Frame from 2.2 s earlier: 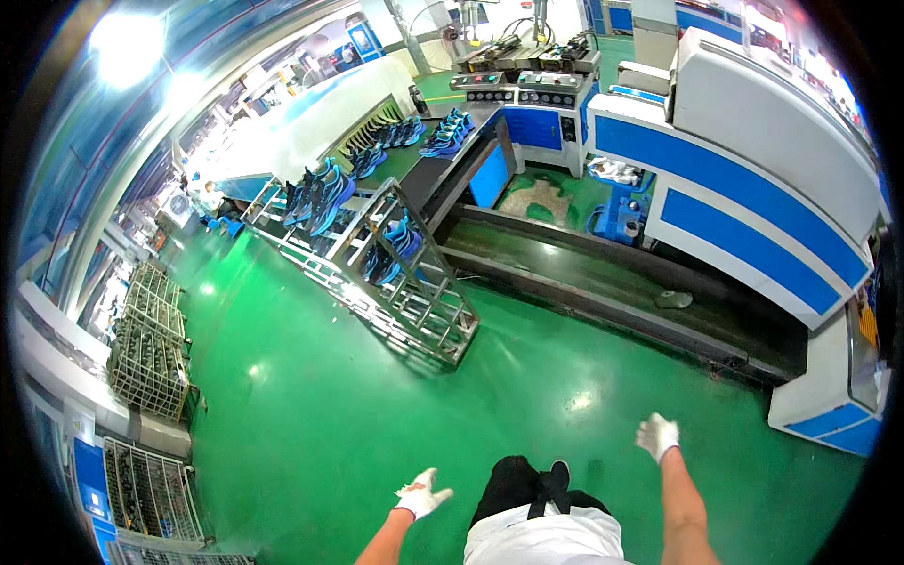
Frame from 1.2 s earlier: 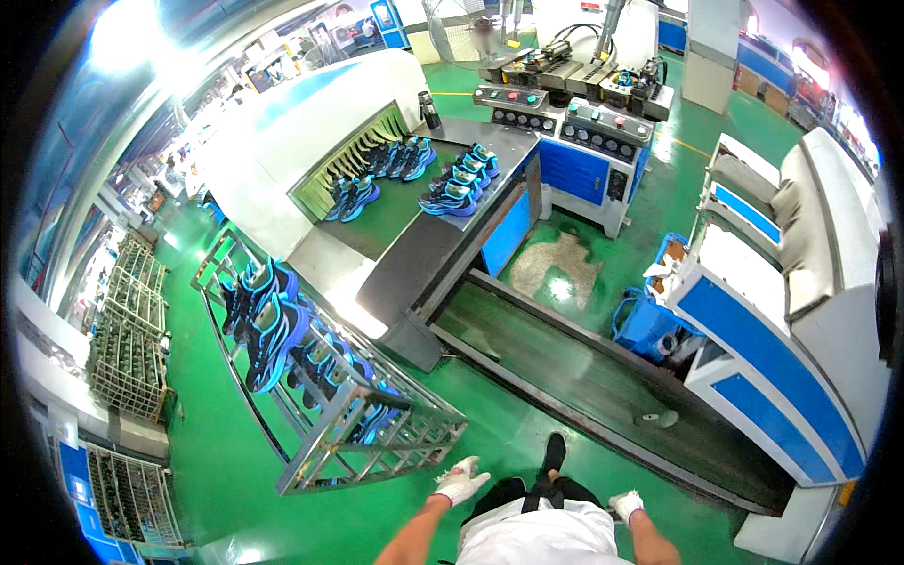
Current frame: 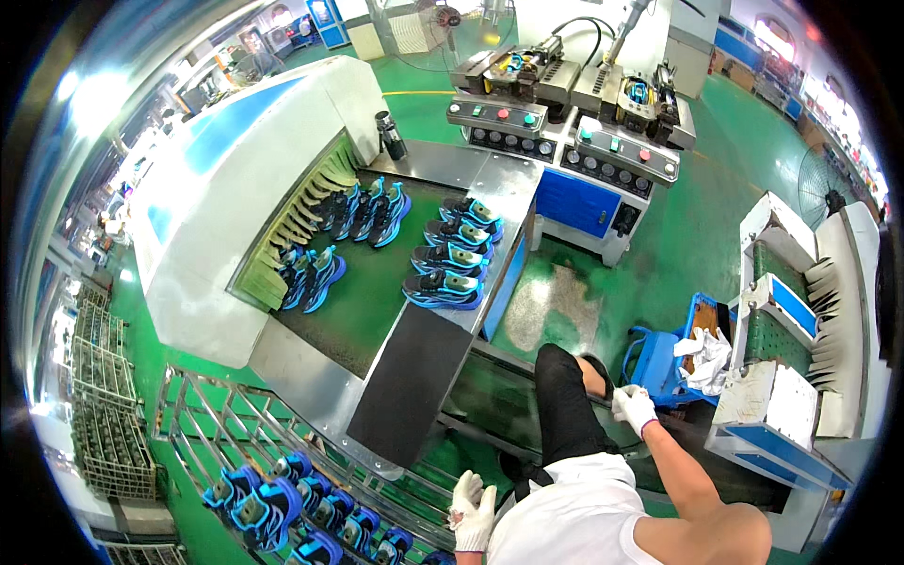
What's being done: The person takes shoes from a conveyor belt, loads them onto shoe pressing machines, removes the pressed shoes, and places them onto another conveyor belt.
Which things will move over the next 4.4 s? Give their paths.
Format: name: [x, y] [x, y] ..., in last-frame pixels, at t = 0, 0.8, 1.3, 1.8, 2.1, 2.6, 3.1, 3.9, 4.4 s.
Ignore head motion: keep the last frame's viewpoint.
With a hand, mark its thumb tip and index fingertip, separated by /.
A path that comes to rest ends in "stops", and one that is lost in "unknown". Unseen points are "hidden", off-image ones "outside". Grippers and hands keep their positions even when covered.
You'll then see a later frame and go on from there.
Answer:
black and blue sneaker: [511, 64] [511, 64] [511, 64] [511, 64] [511, 64] [511, 64] [511, 67] [469, 115] [485, 219]
black and blue sneaker: [391, 215] [391, 215] [391, 215] [392, 216] [400, 204] [497, 103] [589, 90] [507, 51] [519, 81]
left hand: [492, 489]/[466, 475] [545, 276]/[523, 264] [437, 224]/[428, 225] [397, 212]/[381, 222] [399, 210]/[393, 209] [505, 94]/[499, 76] [518, 68]/[504, 58] [469, 115]/[448, 110] [497, 214]/[476, 224]
right hand: [615, 393]/[616, 398] [625, 299]/[623, 303] [654, 288]/[653, 294] [636, 205]/[635, 212] [528, 166]/[532, 168] [510, 129]/[515, 136] [599, 93]/[597, 98] [507, 53]/[509, 53] [513, 77]/[520, 75]

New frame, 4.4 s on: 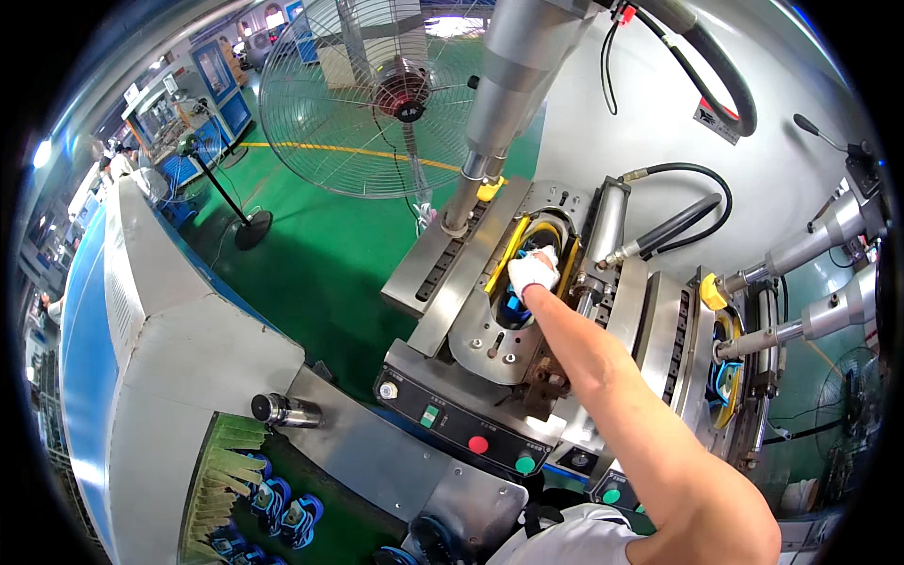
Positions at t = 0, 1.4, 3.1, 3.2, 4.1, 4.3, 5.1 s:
black and blue sneaker: [438, 542] [433, 564] [433, 564] [433, 564] [433, 564] [433, 564] [418, 519]
black and blue sneaker: [725, 376] [725, 376] [718, 416] [708, 431] [457, 519] [457, 524] [453, 505]
black and blue sneaker: [525, 282] [528, 262] stops
black and blue sneaker: hidden outside [735, 478] [736, 466] [708, 360] [718, 370] [745, 356]
left hand: [453, 564]/outside outside [696, 430]/[690, 404] [681, 448]/[675, 420] [455, 550]/[421, 545] outside [443, 544]/[409, 534]
right hand: [515, 263]/[529, 256] [528, 509]/[541, 507] [719, 507]/[713, 505] [726, 488]/[722, 484] [692, 348]/[697, 349] [692, 398]/[717, 372] [453, 527]/[471, 517]

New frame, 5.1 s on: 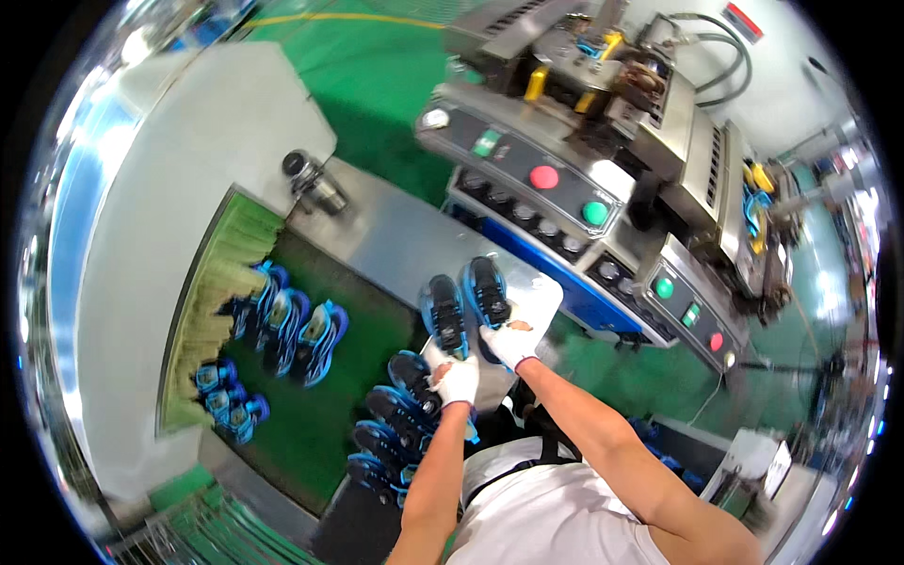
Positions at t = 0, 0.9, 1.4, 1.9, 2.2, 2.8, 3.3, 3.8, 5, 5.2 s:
black and blue sneaker: [445, 319] [733, 475] [753, 498] hidden hidden hidden hidden hidden hidden hidden
black and blue sneaker: [487, 299] [702, 547] [707, 553] hidden hidden hidden hidden hidden hidden hidden
black and blue sneaker: [593, 47] [593, 47] [593, 47] [593, 47] [593, 47] [593, 47] [593, 47] [593, 47] [576, 72] [593, 55]
black and blue sneaker: [319, 343] [319, 343] [319, 343] [319, 343] [325, 355] [408, 315] [654, 275] [698, 243] [690, 253] [690, 238]
left hand: [469, 355]/[432, 341] [711, 487]/[720, 452] [732, 508]/[750, 491] [363, 333]/[346, 333] [313, 337]/[292, 347] [454, 329]/[450, 318] [537, 197]/[526, 162] [551, 245]/[546, 210] [569, 78]/[569, 54] [580, 59]/[567, 27]
right hand: [483, 331]/[502, 323] [689, 544]/[681, 545] [716, 552]/[708, 562] [636, 406]/[639, 389] [618, 409]/[631, 397] [455, 347]/[443, 306] [680, 315]/[658, 290] [714, 287]/[694, 245] [694, 307]/[687, 283] [689, 290]/[689, 266]

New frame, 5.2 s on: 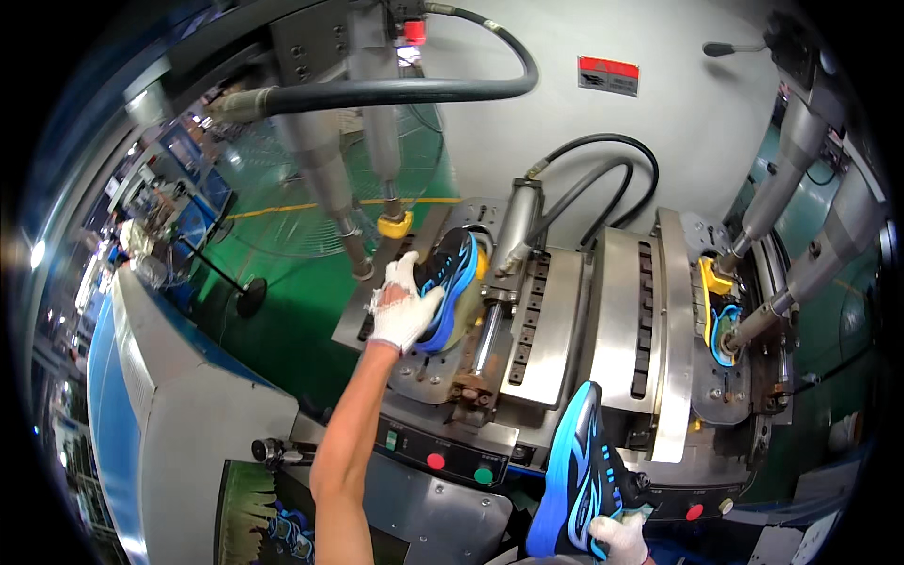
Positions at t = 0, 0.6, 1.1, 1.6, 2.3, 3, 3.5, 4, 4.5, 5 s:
black and blue sneaker: [444, 288] [412, 540] [430, 556] outside stops
black and blue sneaker: [725, 333] [725, 333] [725, 333] [725, 333] [725, 333] [725, 333] [676, 331] [663, 425] [463, 551] [450, 539]
black and blue sneaker: [583, 477] [471, 294] [477, 282] [440, 290] stops
black and blue sneaker: outside outside outside outside outside [652, 555] [717, 538] [737, 434] [685, 334] [715, 339]
left hand: [437, 295]/[412, 259] [425, 558]/[397, 555] [461, 557]/outside outside outside [617, 524]/[630, 492] [679, 347]/[656, 319] [630, 454]/[618, 421] [456, 562]/[426, 554] outside
right hand: [583, 530]/[593, 496] [466, 285]/[466, 283] [462, 266]/[468, 267] [525, 458]/[510, 421] outside/[450, 558] outside/[634, 562] outside/[697, 558] [727, 455]/[719, 449] [677, 328]/[682, 326] [578, 489]/[594, 446]

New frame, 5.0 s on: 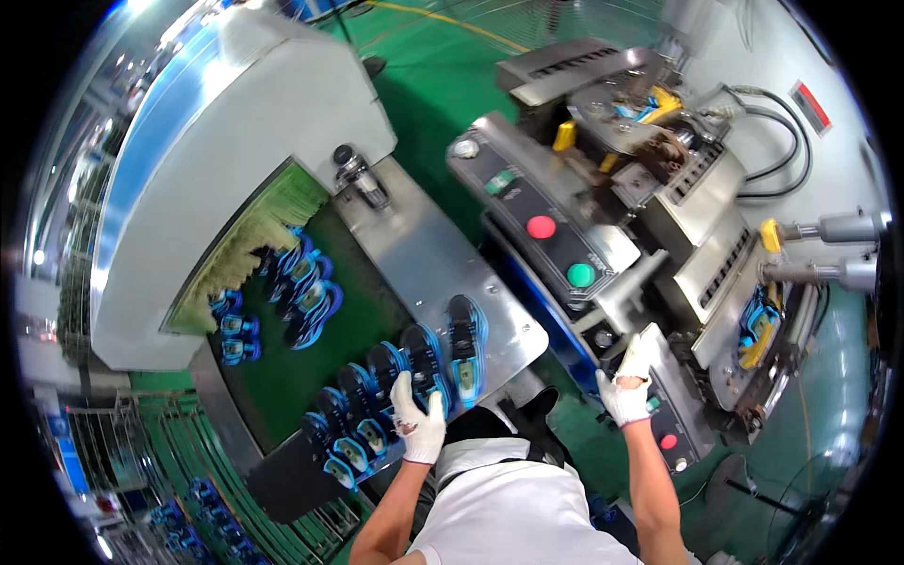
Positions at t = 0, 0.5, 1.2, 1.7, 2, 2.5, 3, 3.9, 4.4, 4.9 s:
black and blue sneaker: [427, 367] [441, 356] [576, 456] outside outside hidden hidden hidden hidden hidden
black and blue sneaker: [465, 347] [468, 340] [596, 520] outside outside hidden hidden hidden hidden hidden
black and blue sneaker: [312, 314] [312, 314] [312, 314] [312, 314] [312, 314] [312, 314] [318, 333] [593, 373] [619, 345] [621, 328]
left hand: [442, 394]/[410, 374] [455, 389]/[425, 366] [533, 483]/[539, 432] outside outside [365, 335]/[357, 335] [310, 323]/[302, 322] [513, 267]/[513, 230] [531, 310]/[537, 286] [513, 257]/[523, 234]
right hand: [610, 365]/[651, 331] [462, 377]/[484, 372] [571, 521]/[554, 523] outside outside [574, 479]/[597, 464] [529, 441]/[551, 424] [615, 416]/[612, 366] [641, 401]/[633, 361] [639, 381]/[638, 342]

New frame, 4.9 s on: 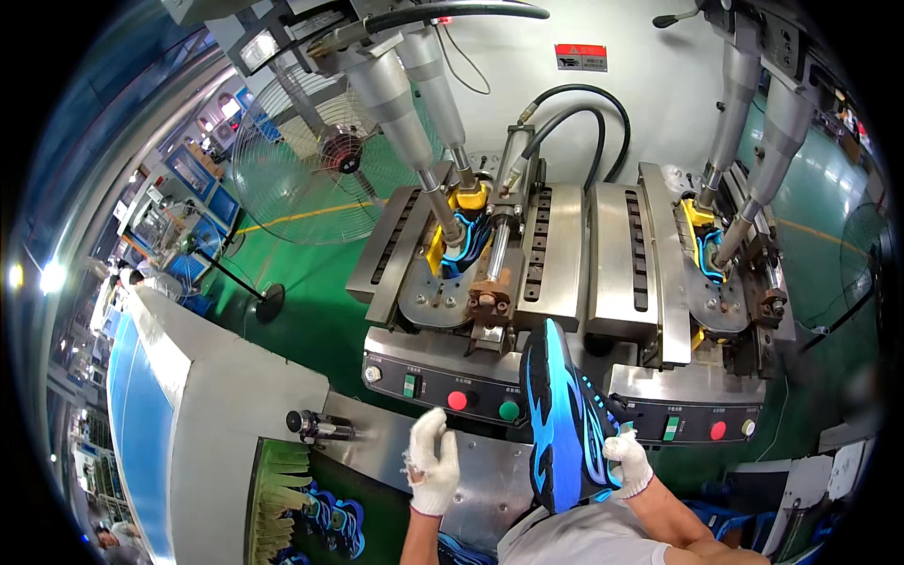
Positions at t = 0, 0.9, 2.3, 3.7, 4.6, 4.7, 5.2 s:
black and blue sneaker: [465, 242] [467, 250] [451, 516] hidden hidden hidden hidden
black and blue sneaker: [709, 251] [709, 251] [709, 251] [709, 251] [695, 268] [679, 265] [697, 320]
black and blue sneaker: [568, 417] [605, 382] [491, 239] hidden [504, 232] stops
black and blue sneaker: outside outside outside [433, 519] [700, 465] [698, 480] [741, 361]
left hand: [448, 433]/[442, 414] [472, 242]/[448, 225] [481, 519]/[454, 526] [430, 548]/[427, 543] [697, 292]/[667, 269] [683, 286]/[656, 264] [666, 347]/[656, 325]
right hand: [603, 450]/[585, 420] [618, 442]/[618, 411] [471, 225]/[475, 226] [459, 557]/[450, 534] [733, 490]/[743, 463] [737, 492]/[747, 468] [749, 384]/[754, 371]

